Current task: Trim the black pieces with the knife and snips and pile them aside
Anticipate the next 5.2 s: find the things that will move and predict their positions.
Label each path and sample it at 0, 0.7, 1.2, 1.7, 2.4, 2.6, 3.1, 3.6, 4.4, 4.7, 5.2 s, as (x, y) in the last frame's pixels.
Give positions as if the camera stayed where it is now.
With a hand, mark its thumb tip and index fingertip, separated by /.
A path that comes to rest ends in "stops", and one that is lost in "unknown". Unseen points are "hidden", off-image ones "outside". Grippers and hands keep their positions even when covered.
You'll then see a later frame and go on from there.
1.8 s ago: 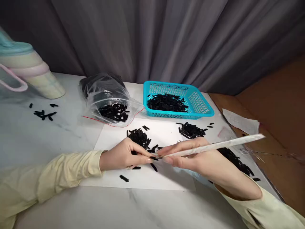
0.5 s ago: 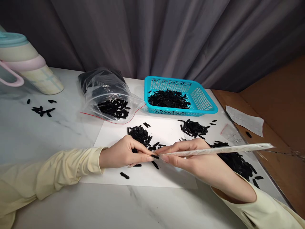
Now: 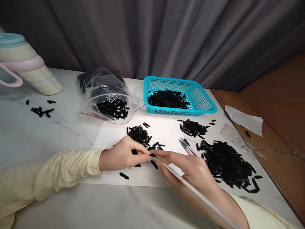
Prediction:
long craft knife with white wrapped handle: (195, 192) (174, 194) (230, 178) (226, 182) (170, 196) (163, 198) (170, 196) (195, 185) (231, 170) (231, 168) (224, 153)
small black piece: (152, 155) (152, 150) (155, 152) (154, 152) (151, 150) (151, 150) (152, 148) (154, 148) stops
left hand: (151, 158)/(151, 164) (151, 151)/(150, 162) (152, 153)/(154, 159) (151, 153)/(153, 160) (151, 151)/(150, 161) (151, 150)/(151, 159) (152, 149)/(151, 157) (152, 150)/(152, 156) (151, 151)/(155, 154) stops
right hand: (163, 161)/(157, 168) (165, 165)/(152, 162) (165, 154)/(162, 166) (163, 155)/(156, 160) (165, 165)/(154, 163) (167, 168)/(153, 166) (165, 166)/(151, 159) (164, 153)/(155, 150) (162, 151)/(157, 158) (162, 151)/(157, 158) (162, 148)/(159, 157)

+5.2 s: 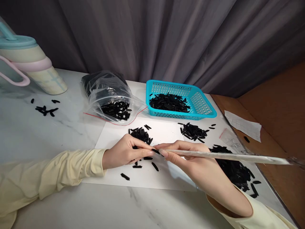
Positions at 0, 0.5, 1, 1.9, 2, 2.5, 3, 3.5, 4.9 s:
long craft knife with white wrapped handle: (223, 156) (222, 156) (215, 150) (225, 160) (225, 160) (227, 176) (174, 195) (228, 179) (173, 195)
right hand: (163, 150)/(160, 158) (162, 151)/(160, 158) (163, 151)/(160, 156) (162, 153)/(159, 159) (162, 152)/(159, 158) (163, 153)/(158, 160) (166, 165)/(152, 159) (166, 149)/(160, 153) (168, 164)/(153, 157)

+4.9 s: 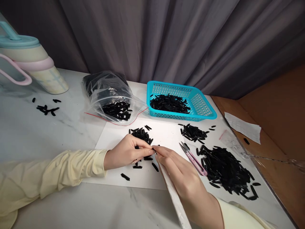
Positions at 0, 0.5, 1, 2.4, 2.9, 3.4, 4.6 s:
long craft knife with white wrapped handle: (174, 195) (172, 194) (224, 157) (220, 152) (227, 167) (228, 180) (202, 192)
right hand: (169, 165)/(154, 157) (168, 162)/(154, 155) (164, 149)/(162, 158) (163, 149)/(160, 154) (164, 152)/(160, 159) (163, 153)/(161, 159) (170, 155)/(160, 154)

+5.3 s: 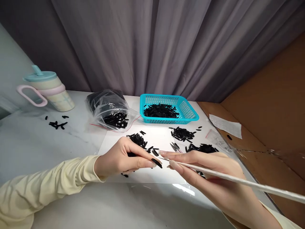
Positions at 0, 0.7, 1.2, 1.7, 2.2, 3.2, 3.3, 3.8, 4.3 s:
long craft knife with white wrapped handle: (229, 178) (234, 192) (190, 205) (192, 202) (230, 165) (225, 164) stops
small black piece: (157, 163) (159, 165) (158, 160) (158, 159) (156, 154) stops
handful of black pieces: (132, 155) (134, 157) (134, 154) (129, 166) hidden hidden hidden hidden hidden
left hand: (151, 163)/(158, 163) (154, 166)/(160, 169) (156, 161)/(153, 171) (156, 160)/(153, 170) (145, 156)/(157, 153) (147, 158)/(154, 151) stops
right hand: (174, 166)/(166, 165) (173, 168)/(166, 172) (178, 176)/(167, 188) (178, 173)/(165, 182) (170, 155)/(174, 174) (165, 157)/(170, 170) (165, 155)/(170, 169) (164, 155)/(170, 169) (165, 155)/(166, 168)

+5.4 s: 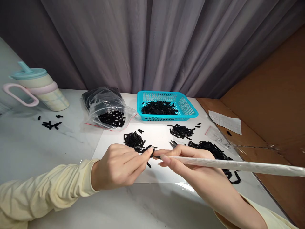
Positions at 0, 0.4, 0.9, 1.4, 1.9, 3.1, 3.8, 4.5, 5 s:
long craft knife with white wrapped handle: (229, 165) (229, 166) (197, 192) (166, 202) (229, 169) (175, 198) (182, 192) (233, 177) (212, 180)
small black piece: (152, 153) (153, 153) (153, 153) (151, 154) (155, 152) (152, 153) (154, 152) (156, 157) (147, 178)
handful of black pieces: hidden hidden (132, 165) (132, 154) (132, 152) (131, 152) (131, 152) (131, 153) hidden
left hand: (145, 156)/(154, 152) (145, 156)/(153, 152) (147, 155)/(154, 157) (150, 154)/(143, 167) (152, 154)/(152, 165) (151, 153)/(151, 162) (152, 154)/(151, 165) (152, 156)/(157, 158) (147, 180)/(153, 171)
right hand: (162, 155)/(166, 169) (162, 155)/(165, 169) (166, 164)/(157, 168) (163, 173)/(151, 166) (170, 153)/(163, 155) (160, 168)/(153, 167) (165, 164)/(158, 165) (166, 159)/(162, 167) (174, 149)/(169, 148)

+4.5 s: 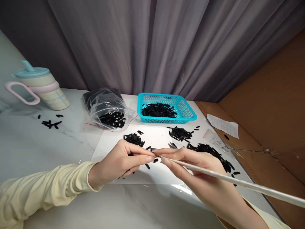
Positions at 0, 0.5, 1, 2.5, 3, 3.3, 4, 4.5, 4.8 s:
long craft knife with white wrapped handle: (229, 179) (210, 182) (187, 181) (163, 182) stops
small black piece: (155, 159) (146, 179) (150, 175) hidden hidden hidden hidden hidden hidden
handful of black pieces: (131, 155) hidden hidden (153, 143) (151, 141) (153, 142) (142, 144) (141, 147) (141, 149)
left hand: (152, 157)/(156, 160) (145, 181)/(152, 173) (151, 176)/(143, 174) (163, 134)/(165, 139) (164, 130)/(162, 135) (164, 127)/(164, 132) (158, 150)/(159, 152) (156, 152)/(159, 153) (156, 152)/(159, 153)
right hand: (166, 161)/(162, 168) (173, 151)/(168, 151) (169, 160)/(164, 156) (155, 161)/(148, 154) (161, 150)/(157, 155) (151, 155)/(155, 160) (164, 156)/(161, 153) (166, 158)/(164, 152) (165, 158)/(164, 152)

